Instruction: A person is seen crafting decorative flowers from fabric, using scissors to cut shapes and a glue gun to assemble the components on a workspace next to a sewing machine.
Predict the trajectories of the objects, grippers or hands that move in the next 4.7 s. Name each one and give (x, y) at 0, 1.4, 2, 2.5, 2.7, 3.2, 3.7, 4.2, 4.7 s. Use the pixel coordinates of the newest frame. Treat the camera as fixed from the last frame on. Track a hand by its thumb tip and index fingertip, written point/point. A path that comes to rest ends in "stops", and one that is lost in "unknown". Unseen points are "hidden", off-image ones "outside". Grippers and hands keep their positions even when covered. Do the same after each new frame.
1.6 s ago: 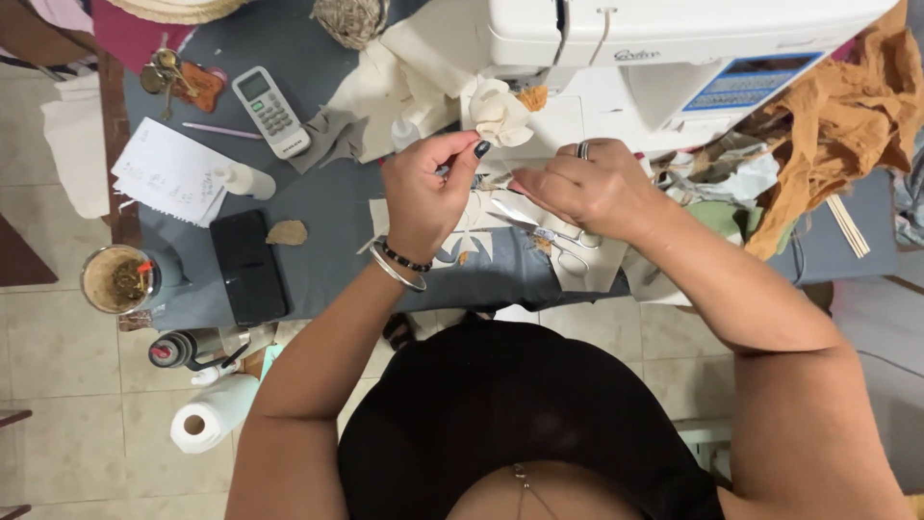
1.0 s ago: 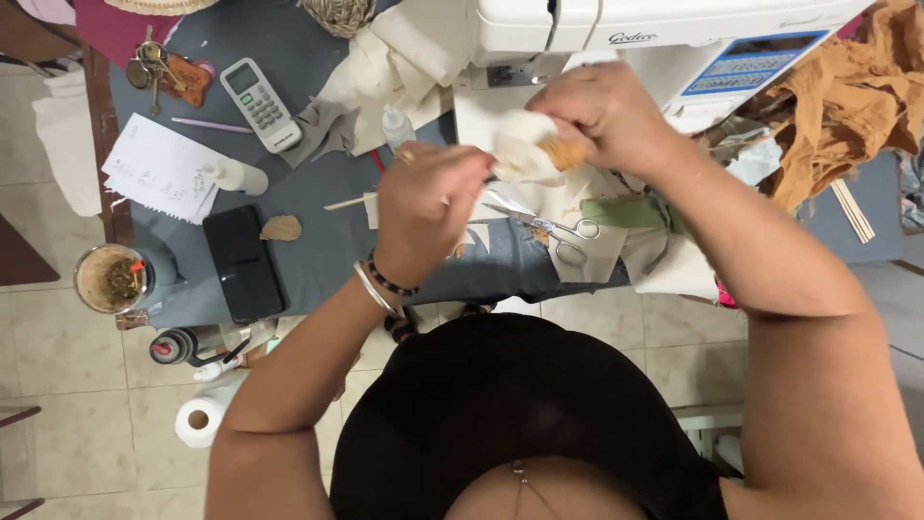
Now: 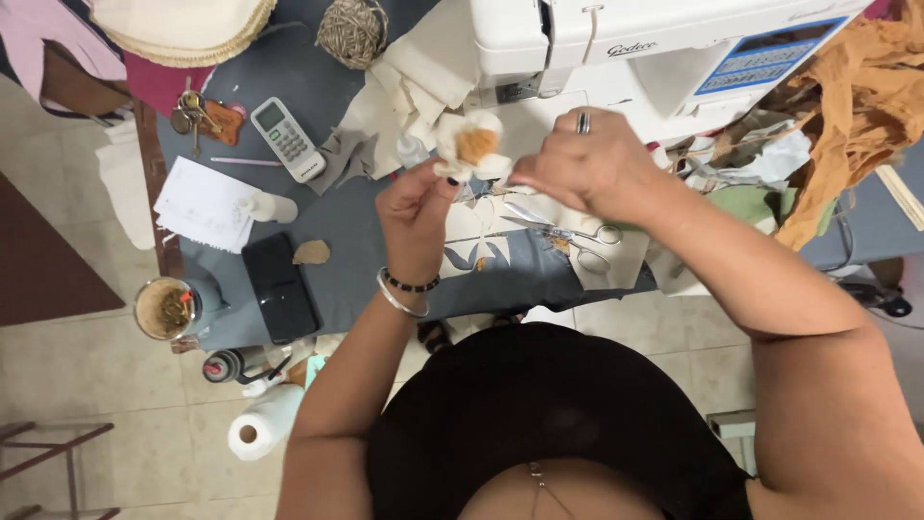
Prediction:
cream fabric flower with orange center on a stick: (471, 149) (409, 165) (399, 178) (390, 176) (382, 168) (428, 198) (465, 277) (400, 224) (382, 259)
large metal scissors: (556, 231) (565, 235) (497, 250) (465, 255) (506, 254) (529, 202) (546, 241) (511, 238) (463, 229)
left hand: (454, 178)/(456, 166) (428, 193)/(433, 186) (419, 197)/(415, 180) (407, 197)/(403, 180) (399, 201)/(397, 195) (428, 230)/(429, 213) (428, 267)/(440, 253) (394, 251)/(399, 255) (381, 280)/(381, 271)
right hand: (520, 179)/(525, 177) (606, 262)/(601, 232) (523, 284)/(516, 304) (462, 281)/(480, 309) (507, 296)/(483, 304) (442, 226)/(452, 210) (462, 283)/(469, 263) (469, 282)/(464, 261) (433, 283)/(430, 291)

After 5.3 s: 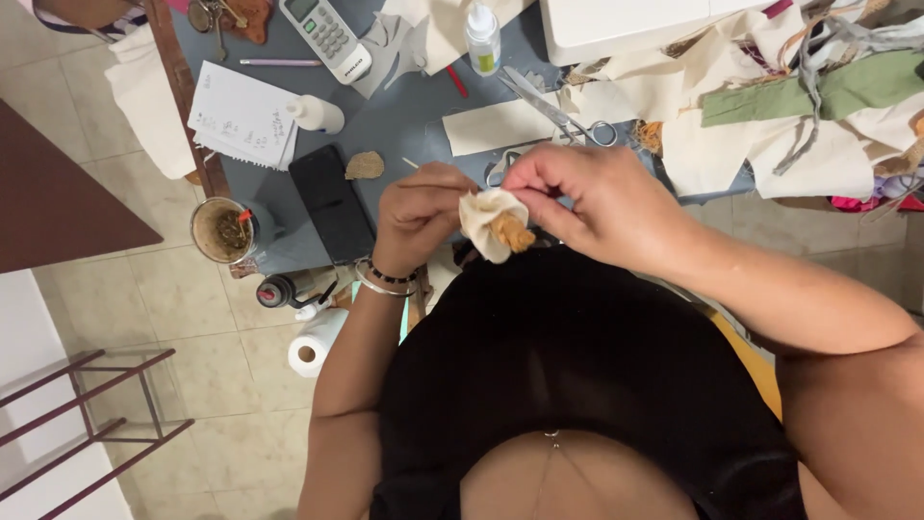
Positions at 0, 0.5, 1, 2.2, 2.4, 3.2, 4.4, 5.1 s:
cream fabric flower with orange center on a stick: (497, 225) (517, 260) (534, 269) (536, 266) (547, 275) (542, 256) (549, 262) (554, 213)
left hand: (475, 213)/(477, 204) (487, 238)/(495, 234) (497, 240)/(513, 241) (494, 237)/(525, 243) (511, 243)/(532, 246) (512, 242)/(524, 235) (524, 243)/(531, 238) (539, 230)/(530, 201)
right hand: (513, 199)/(512, 193) (568, 206)/(533, 191) (548, 236)/(533, 232) (572, 228)/(538, 205) (563, 243)/(544, 235) (564, 233)/(532, 204) (585, 223)/(592, 238) (605, 234)/(590, 229)

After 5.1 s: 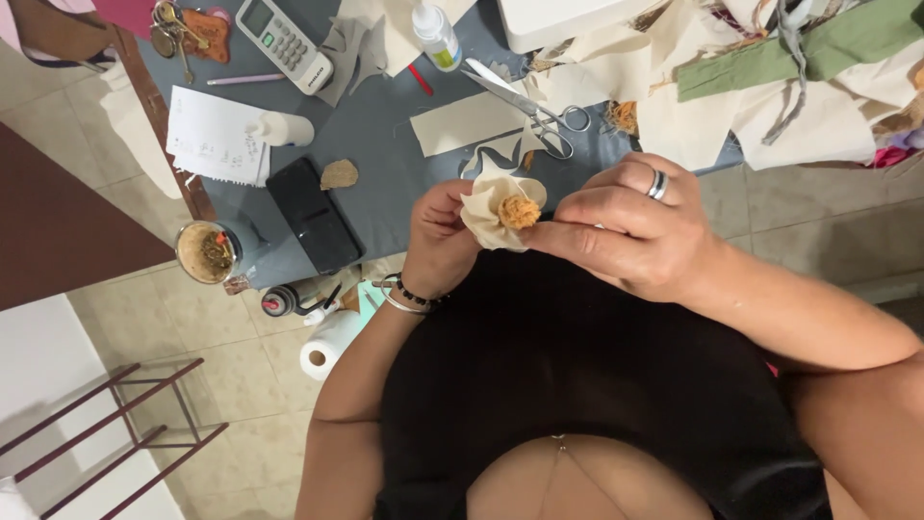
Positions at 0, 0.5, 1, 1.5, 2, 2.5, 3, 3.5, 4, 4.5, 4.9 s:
cream fabric flower with orange center on a stick: (504, 208) (505, 223) (501, 233) (508, 229) (512, 210) (513, 168) (519, 169) (511, 124) stops
left hand: (501, 224)/(488, 195) (497, 228)/(489, 206) (490, 237)/(489, 219) (494, 235)/(493, 211) (490, 229)/(497, 201) (493, 204)/(487, 174) (503, 205)/(495, 177) (501, 174)/(489, 150) (496, 170)/(483, 148) (492, 160)/(479, 142) (490, 161)/(475, 148)
right hand: (542, 230)/(529, 226) (560, 227)/(548, 221) (537, 225)/(537, 225) (555, 221)/(548, 222) (535, 225)/(535, 235) (518, 227)/(525, 216) (534, 195)/(544, 182) (508, 195)/(541, 151) (509, 155)/(531, 148) (529, 162)/(532, 163) (520, 169)/(529, 159)

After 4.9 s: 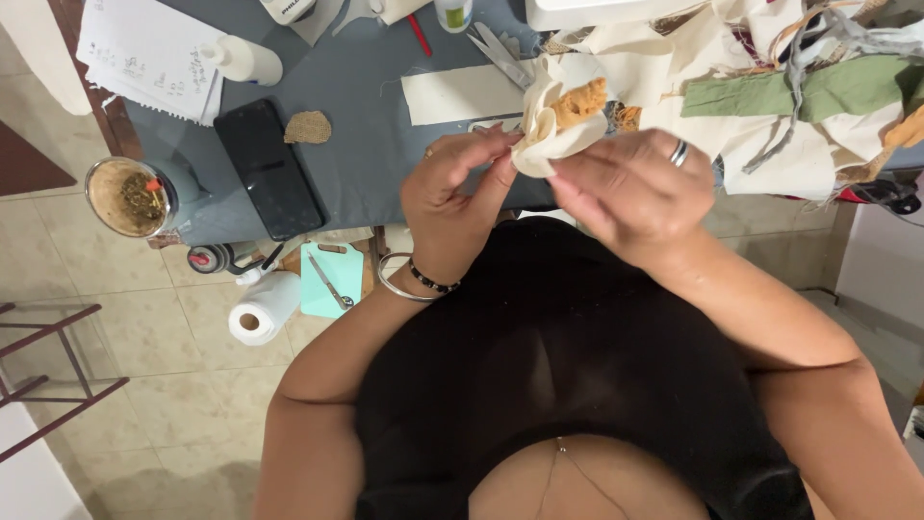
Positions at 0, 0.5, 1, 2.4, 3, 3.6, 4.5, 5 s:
cream fabric flower with orange center on a stick: (557, 118) (555, 119) (545, 269) (572, 308) (555, 298) (499, 135) (380, 138) (382, 158)
left hand: (517, 156)/(505, 140) (518, 154)/(519, 138) (525, 241)/(534, 241) (544, 286)/(562, 284) (529, 264)/(545, 267) (480, 164)/(484, 125) (391, 181)/(378, 161) (378, 189)/(361, 162)
right hand: (552, 172)/(563, 163) (547, 169)/(559, 158) (581, 287)/(563, 250) (573, 274)/(548, 279) (575, 267)/(569, 260) (504, 162)/(511, 138) (393, 203)/(395, 187) (394, 194)/(400, 193)

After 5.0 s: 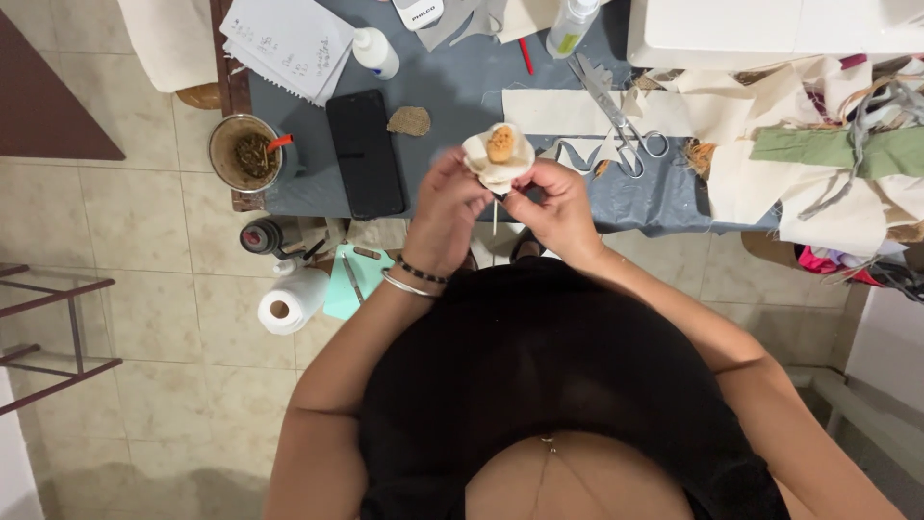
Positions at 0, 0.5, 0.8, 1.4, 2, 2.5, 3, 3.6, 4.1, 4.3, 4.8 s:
cream fabric flower with orange center on a stick: (498, 157) (504, 169) (503, 193) (535, 191) (544, 199) (507, 106) (511, 39) (513, 51) (526, 67) (516, 75) (521, 58)
left hand: (490, 184)/(477, 159) (493, 203)/(489, 180) (487, 203)/(483, 188) (509, 197)/(505, 192) (519, 192)/(520, 179) (509, 147)/(455, 108) (502, 124)/(463, 87) (504, 109)/(517, 112) (454, 100)/(450, 70) (524, 129)/(533, 121) (514, 167)/(518, 152)
right hand: (499, 191)/(507, 191) (506, 191)/(514, 195) (528, 199)/(522, 198) (551, 201)/(557, 184) (538, 222)/(583, 123) (524, 183)/(535, 142) (514, 162)/(518, 150) (513, 175)/(509, 163) (522, 185)/(506, 181) (520, 189)/(504, 189) (527, 183)/(511, 181)

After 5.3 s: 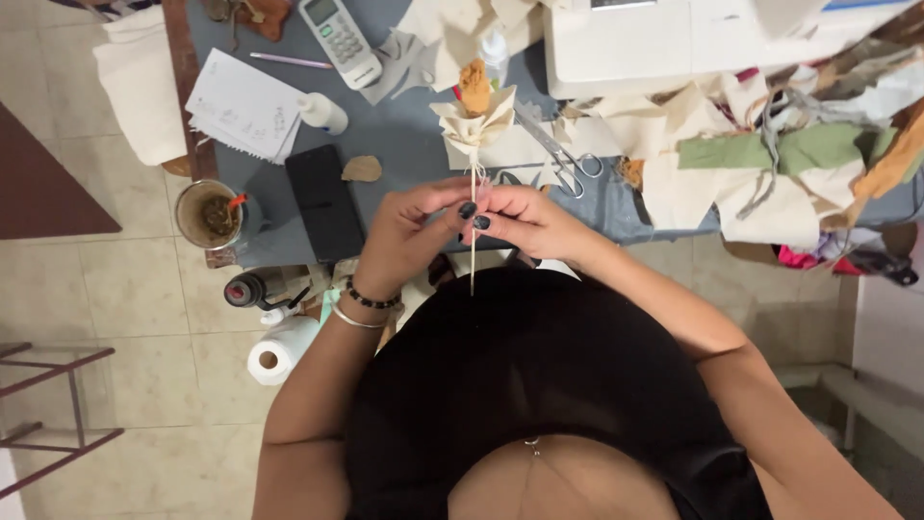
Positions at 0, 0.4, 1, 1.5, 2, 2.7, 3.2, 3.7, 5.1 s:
cream fabric flower with orange center on a stick: (475, 113) (484, 80) outside outside outside outside (496, 36) (424, 130) (444, 116)
large metal scissors: (554, 149) (561, 149) (551, 150) (601, 86) (621, 68) (620, 60) (590, 154) (525, 174) (525, 174)
left hand: (468, 204)/(479, 191) (484, 174)/(491, 164) (398, 85)/(410, 60) (383, 21)/outside (409, 32)/(431, 38) (422, 53)/(438, 54) (430, 128)/(445, 107) (433, 193)/(427, 184) (425, 154)/(423, 145)
right hand: (474, 219)/(464, 226) (582, 176)/(585, 145) (573, 180)/(583, 158) (620, 162)/(665, 132) (624, 140)/(685, 125) (626, 126)/(681, 111) (620, 196)/(625, 180) (599, 210)/(617, 236) unknown

